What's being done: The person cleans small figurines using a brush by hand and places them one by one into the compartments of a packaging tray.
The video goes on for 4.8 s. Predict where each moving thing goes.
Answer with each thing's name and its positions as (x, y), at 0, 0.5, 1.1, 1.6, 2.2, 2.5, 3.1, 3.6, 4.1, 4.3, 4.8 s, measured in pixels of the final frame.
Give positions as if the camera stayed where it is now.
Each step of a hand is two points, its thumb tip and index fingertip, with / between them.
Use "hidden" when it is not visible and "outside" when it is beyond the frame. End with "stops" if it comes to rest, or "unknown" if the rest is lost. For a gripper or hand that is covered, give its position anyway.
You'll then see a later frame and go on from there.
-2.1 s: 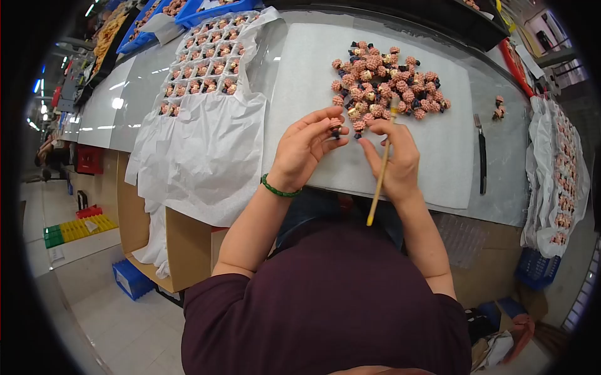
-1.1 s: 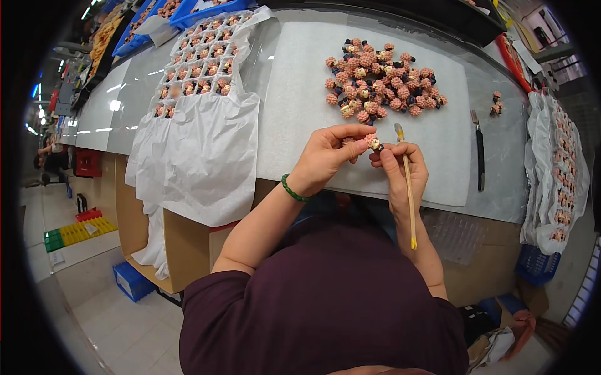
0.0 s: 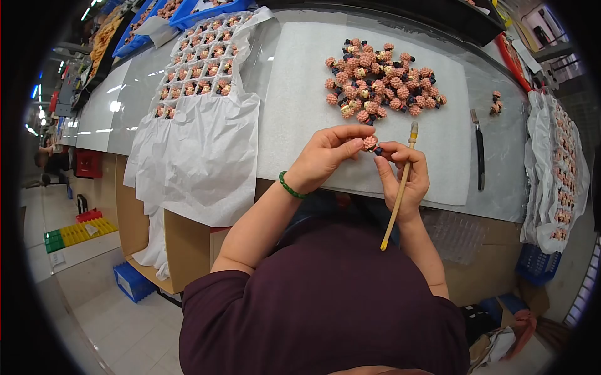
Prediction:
wooden brush with yellow tip: (402, 186) (439, 143) (410, 184) (393, 180) (404, 175) (397, 182) (398, 180) (398, 180) (407, 184) (411, 188) (405, 188)
pink-haired figurine: hidden hidden hidden (371, 144) (340, 108) (297, 104) (226, 102) (185, 106) stops
pink-haired figurine: (372, 144) (372, 147) (371, 148) (373, 159) (336, 135) (175, 107) (181, 109) (186, 111) stops
pink-haired figurine: hidden hidden hidden hidden hidden hidden (333, 98) (333, 98) (361, 120) (378, 146) (380, 148)
left hand: (361, 142)/(371, 128) (366, 145)/(375, 136) (363, 143)/(373, 136) (370, 145)/(376, 120) (337, 137)/(335, 107) (184, 103)/(176, 93) (200, 103)/(181, 96) (318, 79)/(315, 71) (356, 120)/(362, 106) (372, 141)/(379, 127) (371, 142)/(378, 132)
right hand: (380, 160)/(394, 150) (403, 139)/(387, 143) (401, 151)/(403, 147) (380, 158)/(391, 151) (376, 139)/(379, 137) (378, 147)/(381, 145) (379, 151)/(383, 149) (378, 153)/(383, 151) (388, 153)/(394, 150) (391, 157)/(397, 153) (382, 161)/(397, 158)

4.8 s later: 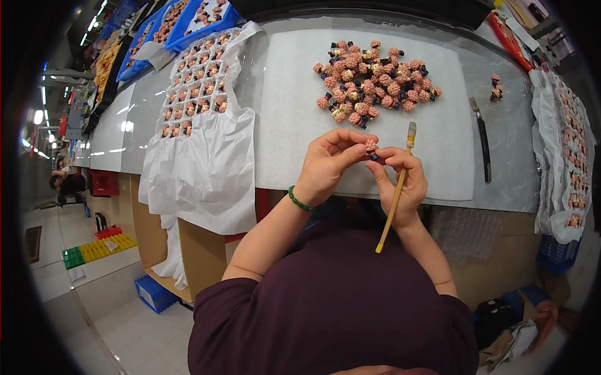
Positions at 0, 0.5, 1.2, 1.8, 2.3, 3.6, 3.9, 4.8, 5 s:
wooden brush with yellow tip: (399, 187) (391, 149) (398, 178) (401, 186) (396, 187) (403, 186) (405, 186) (498, 129) (451, 121)
pink-haired figurine: (372, 149) (333, 141) (341, 148) (344, 160) hidden hidden hidden hidden hidden
pink-haired figurine: hidden hidden (363, 148) (362, 144) (364, 151) (369, 153) (369, 152) (500, 104) (497, 102)
left hand: (360, 144)/(366, 133) (330, 128)/(340, 117) (360, 145)/(369, 139) (351, 139)/(362, 132) (353, 147)/(363, 135) (360, 150)/(362, 147) (358, 147)/(363, 147) (356, 144)/(363, 141) (361, 145)/(367, 142)
right hand: (373, 163)/(388, 158) (382, 123)/(387, 116) (373, 154)/(380, 148) (372, 158)/(383, 153) (372, 163)/(387, 159) (381, 155)/(390, 151) (381, 154)/(391, 151) (489, 106)/(498, 106) (448, 101)/(458, 96)

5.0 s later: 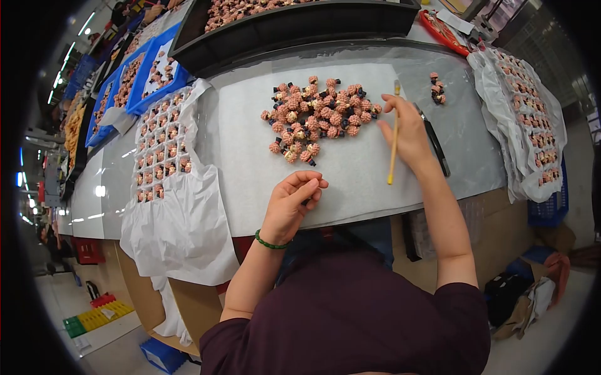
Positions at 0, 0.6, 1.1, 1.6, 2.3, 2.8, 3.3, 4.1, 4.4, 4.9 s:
wooden brush with yellow tip: (394, 133) (367, 198) (360, 205) (358, 207) (360, 204) (356, 202) (354, 203) (353, 203) (355, 203) (336, 193)
pink-haired figurine: hidden (316, 198) hidden hidden (303, 178) hidden hidden (171, 187) stops
pink-haired figurine: (376, 111) (335, 178) (322, 177) (322, 180) (320, 191) (318, 186) (164, 190) (173, 192) stops
pink-haired figurine: hidden hidden hidden hidden hidden hidden hidden (287, 154) (294, 144) (286, 164)
left hand: (313, 180)/(319, 176) (317, 173)/(327, 170) (307, 174)/(314, 169) (307, 179)/(313, 170) (307, 183)/(308, 159) (312, 194)/(308, 172) (168, 188)/(158, 181) (240, 167)/(237, 151) (287, 160)/(295, 146) (275, 159)/(285, 153)
right hand: (387, 115)/(395, 108) (336, 185)/(347, 177) (328, 186)/(339, 182) (329, 190)/(343, 182) (329, 193)/(337, 184) (322, 184)/(332, 179) (324, 182)/(332, 180) (325, 187)/(333, 184) (329, 187)/(337, 184) (304, 171)/(312, 164)

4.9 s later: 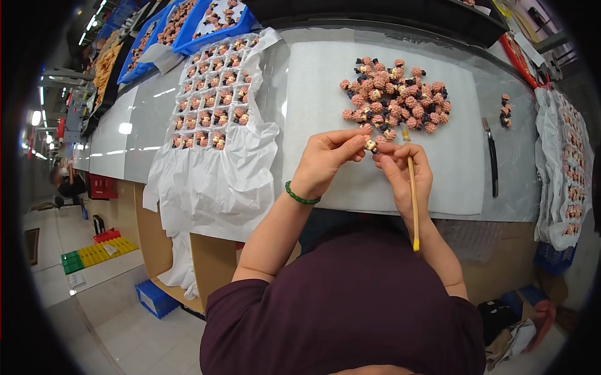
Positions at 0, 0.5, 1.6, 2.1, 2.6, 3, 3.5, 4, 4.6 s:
wooden brush with yellow tip: (413, 189) (390, 184) (375, 178) (385, 180) (385, 178) (399, 175) (393, 172) (396, 176) (399, 178)
pink-haired figurine: (370, 145) (352, 142) (349, 139) (353, 142) (354, 141) (351, 139) (349, 144) (364, 146) (366, 140)
pink-haired figurine: hidden hidden (372, 137) (372, 137) (372, 137) (372, 137) (375, 143) (378, 148) (388, 144)
left hand: (360, 138)/(368, 132) (343, 135)/(354, 133) (342, 133)/(351, 120) (343, 134)/(353, 127) (345, 132)/(356, 130) (344, 129)/(356, 131) (342, 130)/(356, 131) (357, 132)/(367, 134) (356, 129)/(368, 127)
right hand: (387, 158)/(396, 153) (365, 152)/(375, 149) (357, 156)/(371, 153) (365, 158)/(379, 154) (365, 156)/(378, 153) (383, 151)/(397, 147) (380, 153)/(391, 147) (383, 157)/(394, 151) (391, 151)/(399, 150)

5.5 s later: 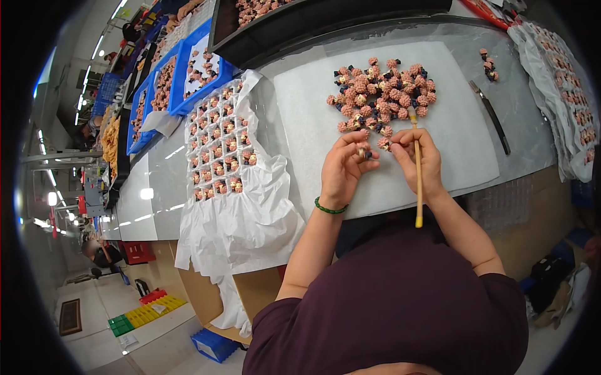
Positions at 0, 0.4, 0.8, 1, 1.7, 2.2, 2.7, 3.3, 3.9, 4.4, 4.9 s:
wooden brush with yellow tip: (419, 168) (423, 168) (419, 171) (419, 170) (419, 173) (419, 173) (418, 167) (419, 170) (418, 173) (419, 171) (501, 121)
pink-haired figurine: (362, 151) hidden hidden hidden hidden hidden hidden (364, 163) (366, 168) (366, 171) hidden
pink-haired figurine: (385, 144) (376, 148) (375, 150) (375, 149) (375, 151) (376, 154) (337, 121) (380, 140) (382, 147) (382, 147) (490, 89)
left hand: (356, 137)/(365, 134) (366, 141)/(376, 145) stops
right hand: (395, 145)/(402, 140) (391, 153)/(397, 144) (387, 155)/(395, 147) (387, 154)/(395, 146) (387, 156)/(395, 150) (389, 157)/(397, 150) (390, 151)/(399, 142) (393, 149)/(402, 142) (394, 148)/(402, 143) (395, 148)/(403, 145) (496, 93)/(500, 97)

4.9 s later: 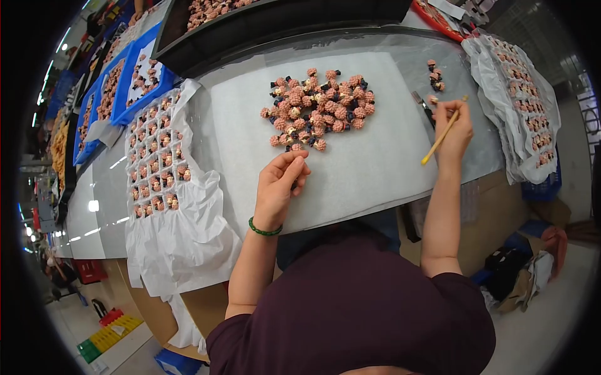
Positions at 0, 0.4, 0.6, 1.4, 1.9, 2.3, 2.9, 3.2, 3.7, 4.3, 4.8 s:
wooden brush with yellow tip: (444, 131) (440, 121) (366, 167) (352, 185) (353, 187) (353, 187) (349, 189) (349, 189) (350, 190) stops
pink-haired figurine: hidden hidden hidden hidden hidden hidden hidden (286, 166) (290, 160) (303, 144) hidden
pink-haired figurine: (319, 144) (319, 144) (319, 144) (311, 152) (314, 157) (314, 157) (314, 159) (312, 159) (317, 162) (323, 160) (198, 188)
left hand: (300, 157)/(307, 154) (304, 160)/(308, 153) (303, 152)/(306, 147) (305, 159)/(306, 140) (305, 158)/(309, 144) (306, 160)/(309, 144) (304, 159)/(307, 146) (302, 159)/(303, 146) (300, 159)/(296, 137) (316, 169)/(310, 145) (203, 194)/(188, 180)
right hand: (440, 104)/(444, 108) (430, 97)/(436, 101) (350, 134)/(360, 131) (326, 160)/(334, 157) (324, 163)/(332, 157) (323, 165)/(332, 158) (321, 172)/(336, 162) (321, 171)/(338, 162) (323, 169)/(334, 163) (329, 162)/(338, 155) (324, 166)/(328, 160)

